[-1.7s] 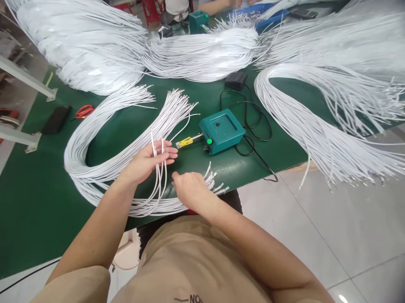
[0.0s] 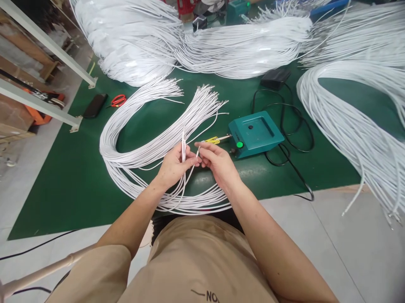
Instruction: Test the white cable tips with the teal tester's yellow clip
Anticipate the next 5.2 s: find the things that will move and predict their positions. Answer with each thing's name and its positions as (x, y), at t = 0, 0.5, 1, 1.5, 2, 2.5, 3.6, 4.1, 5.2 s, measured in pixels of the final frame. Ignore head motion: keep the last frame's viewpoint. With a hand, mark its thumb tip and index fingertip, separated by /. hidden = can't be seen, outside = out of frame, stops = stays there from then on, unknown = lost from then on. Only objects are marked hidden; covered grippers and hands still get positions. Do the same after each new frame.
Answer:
small bunch of white cables: (183, 178) (182, 179) (183, 180) (184, 177) (187, 170) (189, 170) (183, 168) (180, 173) (181, 176)
left hand: (199, 159)/(188, 154) (198, 159)/(195, 148) (199, 161)/(202, 145) (200, 158)/(201, 145) (204, 148)/(202, 137) (206, 151)/(202, 141) (190, 145)/(193, 138) (189, 151)/(187, 143) (194, 158)/(185, 152)
right hand: (200, 149)/(196, 146) (200, 151)/(198, 152) (204, 147)/(200, 152) (202, 150)/(200, 158) (219, 137)/(217, 139) (218, 138)/(216, 139) (183, 170)/(189, 170) (187, 166)/(191, 176) (199, 144)/(197, 147)

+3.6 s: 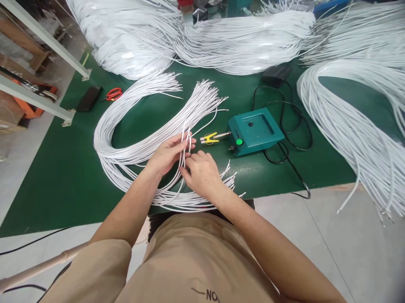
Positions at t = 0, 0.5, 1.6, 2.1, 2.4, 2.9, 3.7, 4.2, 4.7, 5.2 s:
small bunch of white cables: (182, 165) (178, 170) (179, 173) (179, 174) (179, 175) (180, 174) (183, 173) (187, 167) stops
left hand: (189, 141)/(192, 134) (187, 148)/(185, 139) (192, 155)/(183, 149) (194, 155)/(186, 149) (194, 154)/(187, 151) (193, 153)/(185, 152) (194, 153)/(197, 138) (202, 146)/(202, 135) (201, 145)/(198, 135) (203, 148)/(201, 138)
right hand: (181, 167)/(187, 167) (186, 163)/(189, 173) (198, 140)/(196, 144) (192, 144)/(193, 147) (195, 144)/(198, 147) (197, 139)/(195, 144) (196, 145)/(195, 146) (209, 137)/(207, 137) (218, 136)/(215, 137) (219, 133)/(214, 131)

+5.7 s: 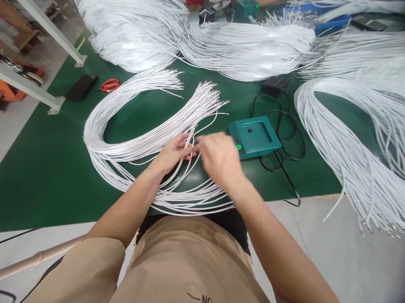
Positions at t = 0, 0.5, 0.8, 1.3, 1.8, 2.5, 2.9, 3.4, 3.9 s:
left hand: (197, 150)/(195, 137) (194, 143)/(195, 140) (199, 152)/(194, 146) (207, 147)/(196, 144) (200, 146)/(189, 147) stops
right hand: (202, 146)/(200, 143) (181, 180)/(182, 182) (200, 139)/(201, 141) (206, 137)/(204, 139) (206, 134)/(199, 134) (204, 141)/(203, 143) (213, 125)/(203, 131) (208, 128)/(198, 141) (202, 137)/(198, 137)

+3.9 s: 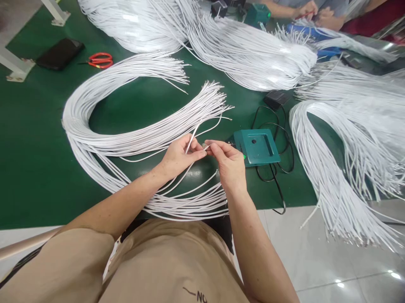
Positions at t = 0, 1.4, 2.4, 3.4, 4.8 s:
left hand: (207, 153)/(194, 151) (204, 151)/(206, 139) (202, 151)/(201, 138) (209, 159)/(209, 157) (209, 158)/(210, 157)
right hand: (212, 143)/(206, 142) (219, 146)/(217, 146) (228, 141)/(229, 130) (209, 143)/(210, 147) (217, 134)/(210, 144)

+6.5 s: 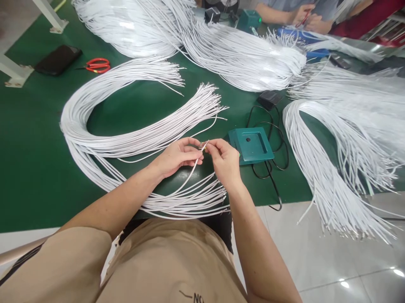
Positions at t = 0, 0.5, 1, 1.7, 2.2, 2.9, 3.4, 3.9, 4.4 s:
small bunch of white cables: (191, 173) (191, 172) (192, 170) (192, 171) (190, 172) (190, 172) (186, 172) (191, 175) (184, 201)
left hand: (203, 154)/(201, 146) (202, 155)/(207, 139) (202, 156)/(205, 139) (202, 156)/(204, 141) (200, 154)/(198, 140) (199, 157)/(200, 143) (198, 154)/(196, 139) (205, 160)/(202, 150) (167, 207)/(175, 176)
right hand: (209, 144)/(204, 148) (209, 145)/(203, 149) (212, 139)/(204, 140) (205, 145)/(203, 152) (215, 148)/(212, 143) (216, 145)/(211, 140) (238, 133)/(243, 122) (293, 159)/(286, 160) (293, 160)/(285, 161)

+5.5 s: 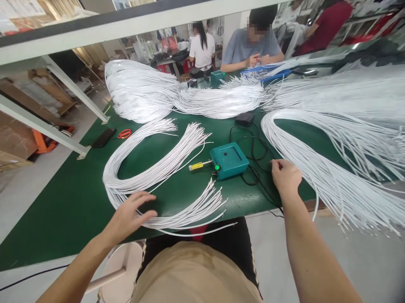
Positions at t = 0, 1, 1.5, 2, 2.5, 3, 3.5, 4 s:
handful of white cables: hidden hidden (135, 149) (173, 177) (176, 178) (169, 175) (173, 176) (173, 177)
left hand: (153, 209)/(155, 198) (160, 157)/(156, 158) (153, 139)/(144, 142) (182, 157)/(183, 161) (185, 170)/(186, 167) (180, 161)/(178, 162) (185, 165)/(181, 166) (183, 166)/(180, 166)
right hand: (274, 161)/(272, 164) (277, 162)/(273, 166) (276, 162)/(272, 166) (275, 161)/(272, 164) (185, 157)/(185, 160) (179, 162)/(182, 168) (180, 159)/(184, 161) (181, 160)/(185, 163)

